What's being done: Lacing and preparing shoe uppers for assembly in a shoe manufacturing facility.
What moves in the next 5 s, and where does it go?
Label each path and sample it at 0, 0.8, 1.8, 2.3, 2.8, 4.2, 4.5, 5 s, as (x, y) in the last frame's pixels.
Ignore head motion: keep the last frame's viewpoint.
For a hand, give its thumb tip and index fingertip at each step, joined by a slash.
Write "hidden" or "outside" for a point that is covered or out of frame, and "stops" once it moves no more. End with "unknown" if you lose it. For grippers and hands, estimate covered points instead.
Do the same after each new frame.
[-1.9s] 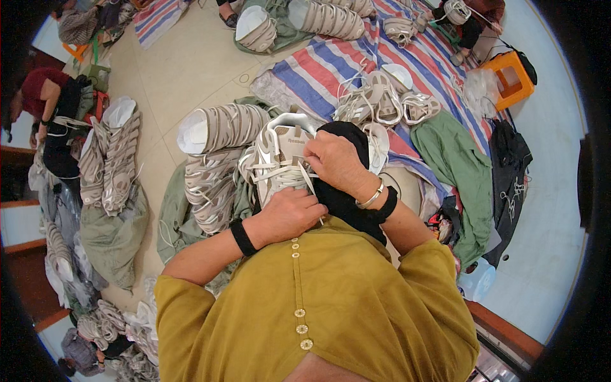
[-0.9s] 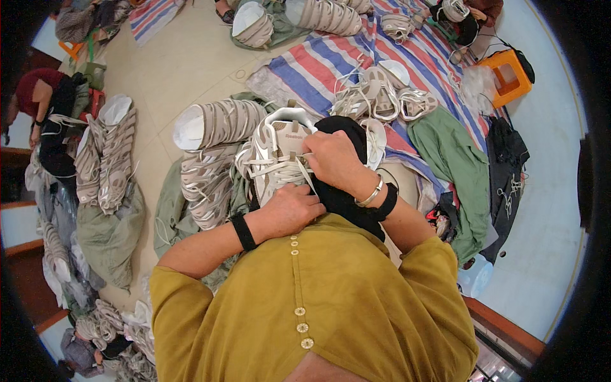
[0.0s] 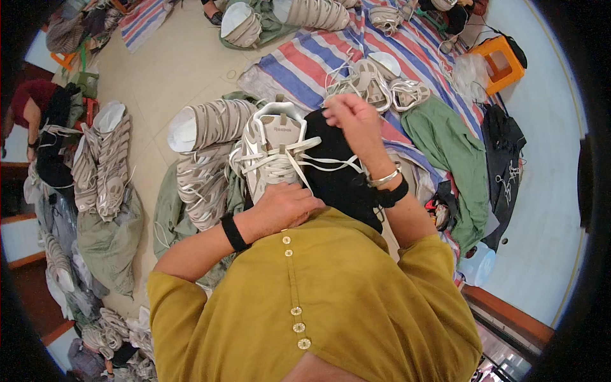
beige and white sneaker upper: (275, 155) (277, 169) (277, 165) stops
left hand: (308, 213)/(318, 207) (265, 150)/(270, 143) (270, 150)/(265, 145) (214, 119)/(220, 138) (105, 170)/(108, 168) (257, 153)/(248, 163) (259, 154)/(249, 159) (257, 156)/(248, 150)
right hand: (325, 110)/(320, 109) (307, 188)/(316, 193) (313, 152)/(311, 160) (335, 116)/(340, 143) (451, 141)/(449, 151) (320, 149)/(324, 147) (333, 149)/(338, 149) (379, 145)/(381, 144)

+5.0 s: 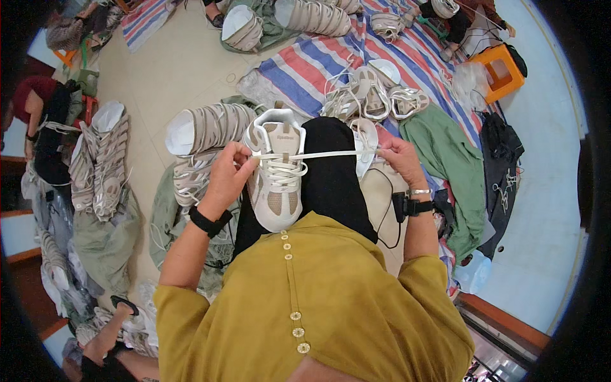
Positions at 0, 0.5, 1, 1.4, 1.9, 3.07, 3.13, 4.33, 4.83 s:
white shoelace: (284, 162) (284, 161) (288, 162) (280, 164) (276, 166) (272, 164) (270, 164) (277, 165) (268, 165)
left hand: (255, 162)/(247, 155) (250, 165)/(244, 163) (249, 171)/(244, 172) (244, 167)/(239, 168) (237, 159)/(245, 166) (162, 157)/(165, 141) (159, 160)/(161, 145) (161, 209)/(163, 210) (153, 204)/(157, 203)
right hand: (378, 154)/(379, 153) (340, 162)/(329, 147) (402, 204)/(404, 181) (315, 178)/(319, 172) (292, 177)/(292, 170) (309, 171)/(307, 167) (310, 163)/(309, 159) (389, 167)/(386, 167) (321, 138)/(320, 136)

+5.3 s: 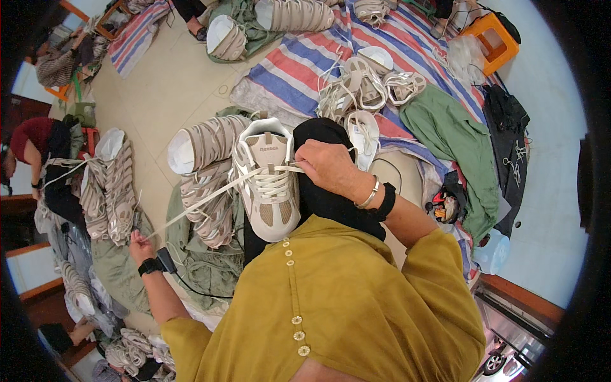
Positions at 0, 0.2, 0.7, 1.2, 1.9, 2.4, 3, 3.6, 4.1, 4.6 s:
white shoelace: (270, 176) (268, 176) (271, 175) (270, 177) (272, 177) (273, 179) (280, 174) stops
left hand: (135, 234)/(132, 229) (134, 249)/(128, 244) (178, 197)/(180, 193) (244, 176)/(247, 183) (251, 169)/(243, 167) (240, 174)/(246, 161) (271, 169)/(275, 160) (278, 175)/(275, 168) (266, 166)/(275, 154) (272, 168)/(274, 164)
right hand: (301, 163)/(304, 161) (299, 164)/(301, 161) (297, 163)/(300, 161) (299, 163)/(298, 164) (303, 162)/(297, 158) (295, 163)/(295, 159) (283, 121)/(285, 124) (291, 142)/(296, 142) (316, 83)/(316, 85) (311, 118)/(310, 123)

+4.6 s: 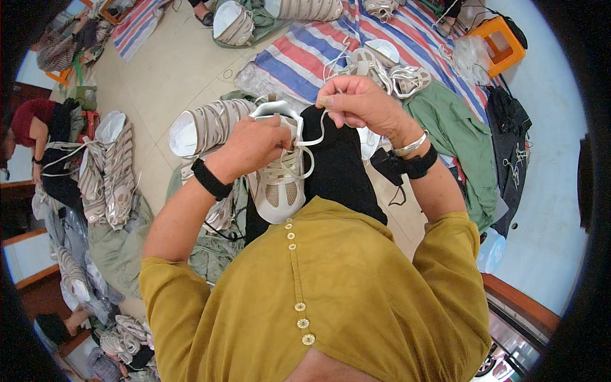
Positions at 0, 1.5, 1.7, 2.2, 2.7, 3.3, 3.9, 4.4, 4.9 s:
white shoelace: (294, 156) (278, 165) (278, 168) (284, 156) (282, 151) (305, 148) (278, 148) (277, 152) (278, 155)
left hand: (280, 149)/(282, 146) (247, 155)/(249, 145) (247, 154)/(247, 144) (269, 159)/(263, 150) (255, 162)/(248, 159) (312, 141)/(319, 129) (153, 125)/(158, 125) (128, 182)/(132, 183) (234, 140)/(240, 139)
right hand: (324, 100)/(323, 105) (273, 144)/(270, 141) (270, 148)/(265, 148) (309, 119)/(312, 124) (411, 67)/(412, 68) unknown

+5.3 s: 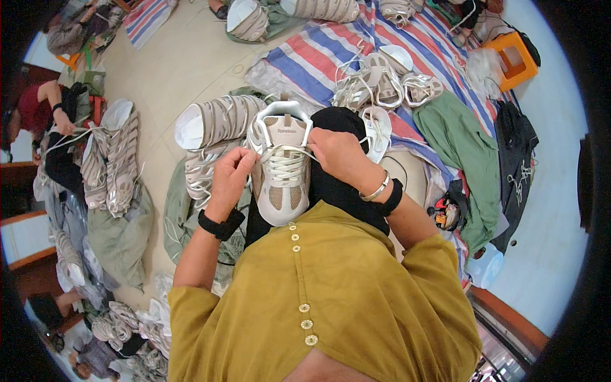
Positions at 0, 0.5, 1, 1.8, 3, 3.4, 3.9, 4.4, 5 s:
beige and white sneaker upper: (283, 164) (284, 163) (281, 164) (282, 165) (264, 173) (278, 168) (283, 164) stops
white shoelace: (284, 159) (287, 158) (286, 159) (287, 159) (271, 161) (281, 150) (286, 149) (283, 155) (287, 155)
left hand: (254, 155)/(258, 162) (262, 146)/(258, 151) (264, 146)/(272, 129) (273, 123)/(270, 131) (285, 123)/(300, 115) (216, 111)/(231, 110) (176, 124)/(184, 119) (179, 128)/(190, 123) (254, 142)/(259, 152)
right hand: (313, 145)/(315, 142) (320, 143)/(319, 144) (316, 141)/(311, 138) (302, 131)/(302, 129) (280, 119)/(269, 105) (409, 71)/(400, 79) (324, 117)/(324, 117) (322, 135)/(323, 137) (321, 137)/(316, 135)

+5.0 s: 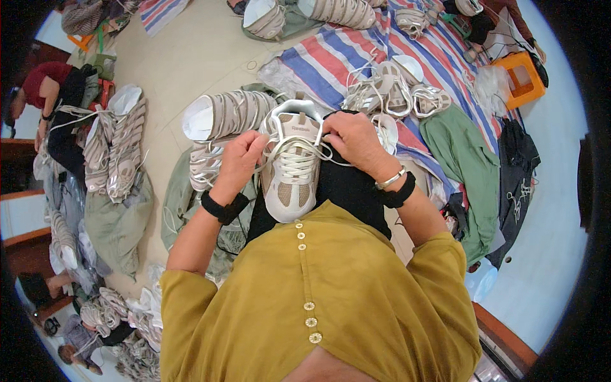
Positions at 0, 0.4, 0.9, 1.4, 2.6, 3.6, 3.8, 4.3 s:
beige and white sneaker upper: (293, 162) (289, 162) (292, 161) (290, 163) (289, 162) (291, 162) (288, 162) (263, 168)
white shoelace: (296, 153) (294, 154) (297, 151) (295, 154) (292, 148) (293, 148) (289, 151) (260, 158)
left hand: (264, 138)/(267, 149) (264, 135)/(267, 142) (258, 127)/(266, 134) (266, 136)/(267, 146) (250, 120)/(252, 139) (249, 136)/(251, 150) (242, 134)/(254, 144) (242, 112)/(245, 108)
right hand: (331, 137)/(326, 136) (317, 135)/(317, 131) (342, 66)/(339, 71) (296, 129)/(297, 127) (326, 115)/(329, 115) (329, 152)/(332, 146) (327, 159)/(327, 146) (307, 184)/(296, 160)

